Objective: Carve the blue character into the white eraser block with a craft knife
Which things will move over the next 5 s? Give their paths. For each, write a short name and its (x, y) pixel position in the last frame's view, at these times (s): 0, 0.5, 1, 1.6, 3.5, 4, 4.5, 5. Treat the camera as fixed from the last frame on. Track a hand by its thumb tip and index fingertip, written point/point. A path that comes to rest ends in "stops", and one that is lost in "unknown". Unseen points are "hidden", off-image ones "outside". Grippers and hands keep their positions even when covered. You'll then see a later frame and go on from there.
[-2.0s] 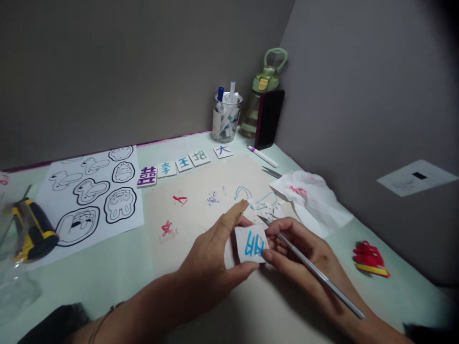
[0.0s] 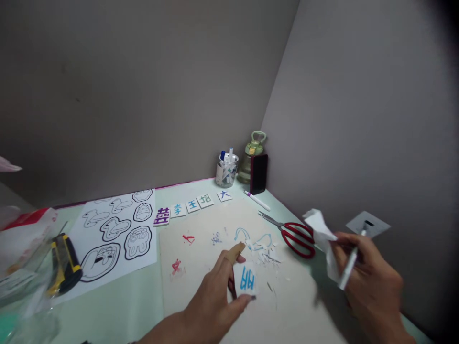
white eraser block with large blue character: (245, 280) (246, 280) (247, 279) (240, 280) (254, 286) (251, 284) (251, 285) (246, 272)
silver craft knife: (351, 261) (318, 257) (309, 273) (296, 296) hidden (293, 298) (293, 299) (297, 287)
white tissue with red stain: (323, 239) (302, 238) (307, 244) (313, 251) stops
left hand: (241, 298)/(243, 248) (241, 305)/(245, 250) (244, 307)/(243, 247) (241, 294)/(234, 247) (254, 317)/(248, 252) (248, 303)/(245, 248) (245, 300)/(244, 248) (242, 285)/(233, 239)
right hand: (330, 243)/(332, 241) (300, 248)/(303, 247) unknown

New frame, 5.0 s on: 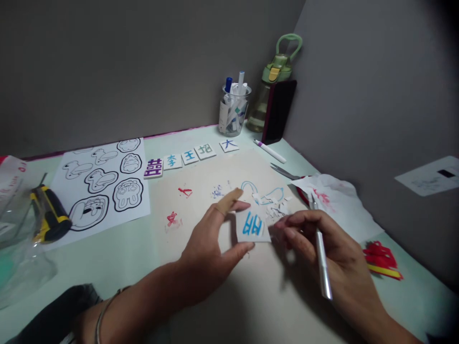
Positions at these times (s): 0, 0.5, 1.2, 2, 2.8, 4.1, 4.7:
white eraser block with large blue character: (252, 226) (237, 204) (248, 237) (250, 242) stops
silver craft knife: (320, 247) (292, 252) (345, 251) (319, 271) (310, 277) (303, 286) (301, 287)
left hand: (247, 240)/(239, 193) (236, 223)/(218, 184) (241, 249)/(250, 200) (240, 253)/(258, 219) (237, 251)/(255, 217) (236, 250)/(256, 222) (236, 250)/(254, 224)
right hand: (286, 228)/(288, 227) (268, 241)/(256, 224) (328, 237)/(291, 233) (267, 252)/(268, 259) (262, 252)/(264, 262) (263, 257)/(260, 264) (263, 258)/(258, 269)

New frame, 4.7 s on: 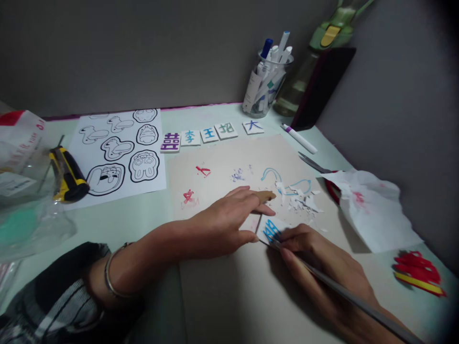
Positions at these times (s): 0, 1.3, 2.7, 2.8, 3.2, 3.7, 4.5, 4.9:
silver craft knife: (337, 287) (348, 284) (351, 280) (351, 280) (353, 280) (361, 280) (362, 273) (365, 267)
left hand: (254, 237)/(277, 213) (254, 236)/(272, 213) (252, 234)/(273, 214) (252, 234)/(274, 214) (251, 233)/(273, 214) (251, 232)/(274, 214) (256, 237)/(272, 214) (263, 250)/(275, 199)
right hand: (289, 249)/(284, 259) (289, 247)/(290, 260) (292, 250)/(299, 267) (293, 251)/(298, 268) (296, 253)/(302, 270) (297, 251)/(303, 270) (294, 243)/(304, 263) (299, 239)/(304, 258)

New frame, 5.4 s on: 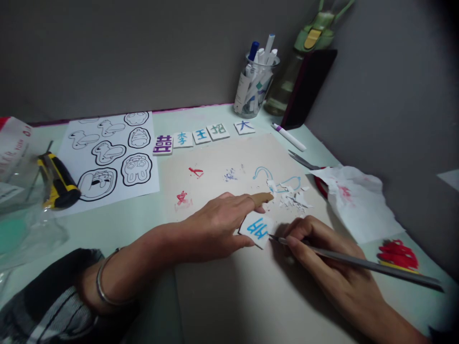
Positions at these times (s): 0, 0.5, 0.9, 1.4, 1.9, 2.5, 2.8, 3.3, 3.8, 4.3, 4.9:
white eraser block with large blue character: (257, 229) (256, 231) (255, 230) (256, 231) (256, 229) (257, 229) (257, 229) (262, 222) (265, 214) (270, 222) (272, 220)
silver craft knife: (348, 260) (351, 262) (349, 263) (346, 262) (346, 265) (345, 266) (344, 267) (378, 273) (346, 261) (321, 255) (336, 263)
left hand: (254, 243)/(272, 200) (256, 246)/(269, 201) (255, 244)/(267, 202) (249, 244)/(268, 202) (248, 240)/(266, 202) (248, 240)/(266, 205) (248, 241)/(265, 204) (253, 236)/(270, 190) (255, 228)/(267, 180) (262, 235)/(278, 191) (264, 235)/(273, 186)
right hand: (288, 234)/(295, 252) (293, 234)/(297, 252) (289, 234)/(294, 252) (289, 235)/(295, 254) (289, 237)/(292, 255) (289, 238)/(293, 258) (289, 240)/(294, 260) (307, 241)/(310, 263) (298, 233)/(301, 225) (289, 234)/(291, 231) (293, 237)/(298, 238)

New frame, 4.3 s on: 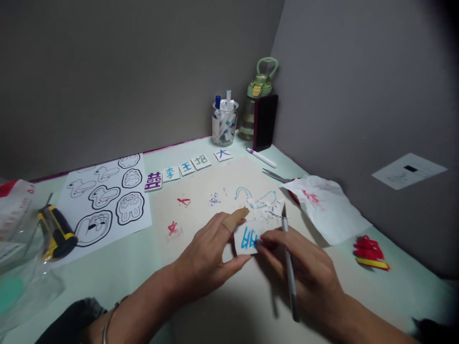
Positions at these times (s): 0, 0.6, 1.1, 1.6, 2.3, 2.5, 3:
silver craft knife: (290, 261) (300, 266) (294, 265) (282, 262) (296, 259) (296, 259) (300, 260)
right hand: (265, 247)/(263, 244) (267, 249)/(270, 249) (269, 252)/(265, 254) (264, 251)/(262, 253) (262, 247)/(269, 242) stops

